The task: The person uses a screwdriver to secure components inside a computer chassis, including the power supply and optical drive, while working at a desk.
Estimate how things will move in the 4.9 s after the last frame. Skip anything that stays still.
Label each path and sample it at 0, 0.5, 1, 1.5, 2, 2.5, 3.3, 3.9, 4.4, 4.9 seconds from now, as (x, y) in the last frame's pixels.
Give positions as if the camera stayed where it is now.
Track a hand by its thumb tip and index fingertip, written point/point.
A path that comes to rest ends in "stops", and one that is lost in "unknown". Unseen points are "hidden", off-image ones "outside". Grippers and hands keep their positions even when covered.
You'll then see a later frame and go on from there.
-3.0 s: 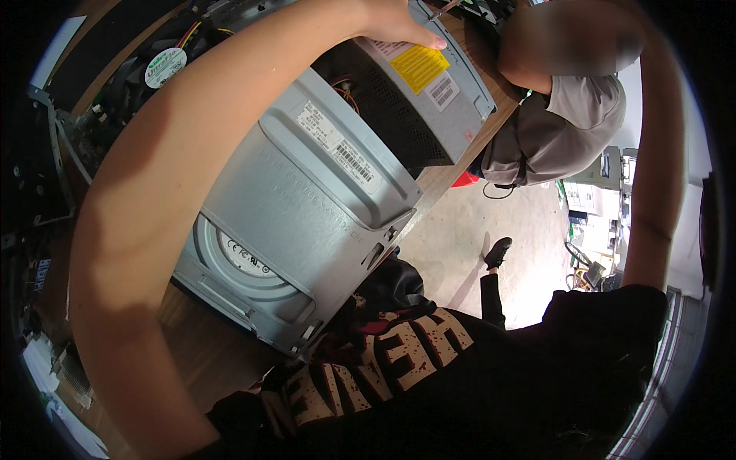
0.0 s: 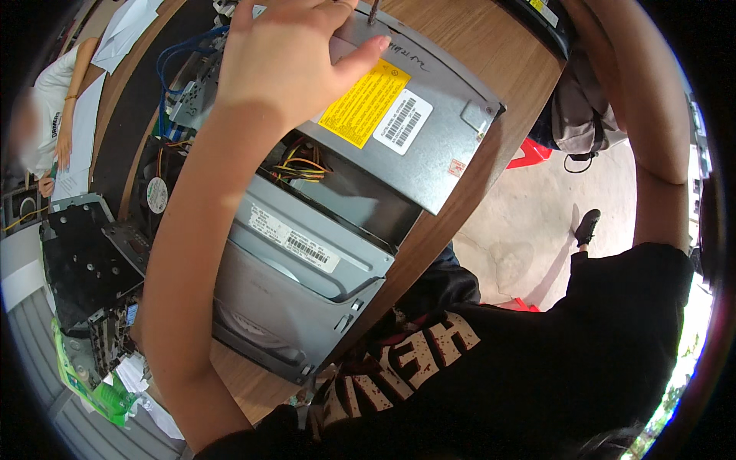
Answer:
green-handled screwdriver: hidden hidden (383, 1) outside outside outside outside outside outside outside
open grey computer chassis: (299, 184) (300, 175) (295, 171) (291, 183) (300, 210) (283, 205) (285, 215) (303, 214) (284, 209) (280, 203)
left hand: (370, 47)/(342, 4) (371, 42)/(345, 6) (371, 41)/(347, 5) (382, 50)/(359, 4) (386, 70)/(376, 14) (356, 68)/(348, 19) (368, 72)/(358, 23) (387, 76)/(381, 25) (370, 76)/(351, 27) (368, 74)/(337, 28)

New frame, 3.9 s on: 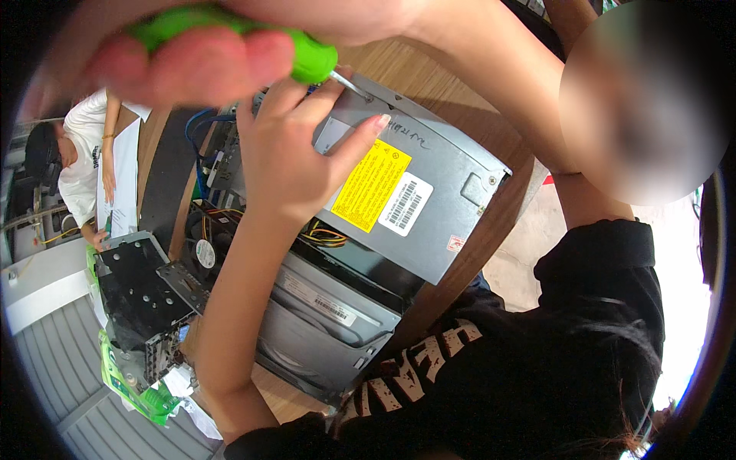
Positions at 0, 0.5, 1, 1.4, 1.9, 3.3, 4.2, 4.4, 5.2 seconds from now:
green-handled screwdriver: (293, 51) (342, 51) (248, 132) (296, 70) (297, 66) (262, 48) (363, 44) (357, 60) (320, 116)
open grey computer chassis: (313, 246) (301, 242) (299, 236) (309, 246) (312, 246) (305, 246) (319, 250) (313, 242) (313, 235)
left hand: (364, 120)/(348, 77) (352, 121)/(326, 82) (350, 120)/(318, 81) (368, 125)/(337, 84) (361, 125)/(342, 82) (360, 124)/(331, 87) (370, 128)/(336, 85) (378, 125)/(343, 84) (362, 116)/(329, 77)

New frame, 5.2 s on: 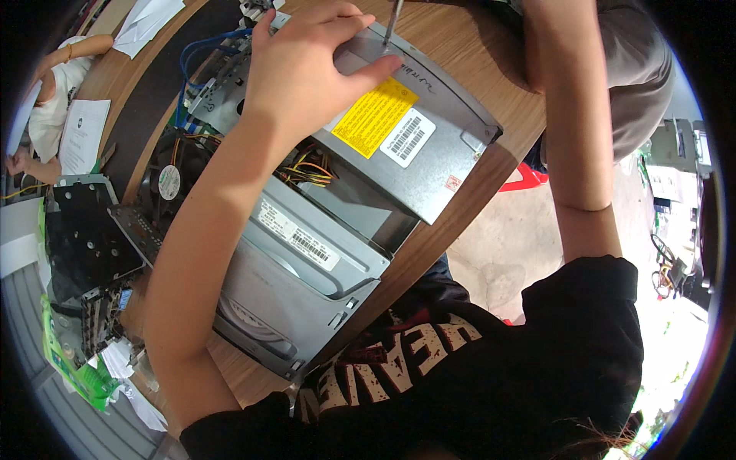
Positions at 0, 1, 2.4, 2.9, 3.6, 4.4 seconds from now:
green-handled screwdriver: (396, 14) (395, 11) outside outside (594, 109) (504, 28)
left hand: (382, 69)/(358, 27) (378, 65)/(366, 21) (392, 72)/(337, 10) (391, 74)/(353, 7) (394, 60)/(367, 30) (393, 84)/(376, 31)

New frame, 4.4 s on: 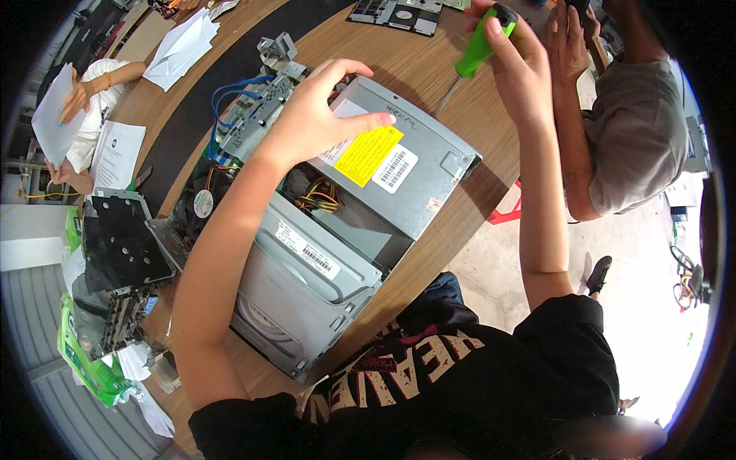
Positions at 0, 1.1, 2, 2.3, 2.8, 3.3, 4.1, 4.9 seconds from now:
green-handled screwdriver: (471, 60) (465, 86) (450, 85) (484, 76) (500, 165) (496, 186) (511, 244) (499, 167)
open grey computer chassis: (308, 205) (321, 207) (349, 223) (343, 231) (308, 196) (310, 224) (296, 215) (321, 205)
left hand: (383, 123)/(368, 77) (362, 87)/(360, 80) (432, 156)/(438, 126) (431, 134)/(435, 113) (245, 326)/(200, 306) (294, 336)/(231, 306) (261, 327)/(214, 276) (231, 322)/(173, 295)
right hand: (489, 18)/(476, 2) (488, 46)/(469, 49) (477, 39)/(458, 45) (504, 41)/(485, 48) (501, 136)/(471, 120) (489, 161)/(477, 156) (492, 246)/(498, 223) (491, 150)/(472, 135)

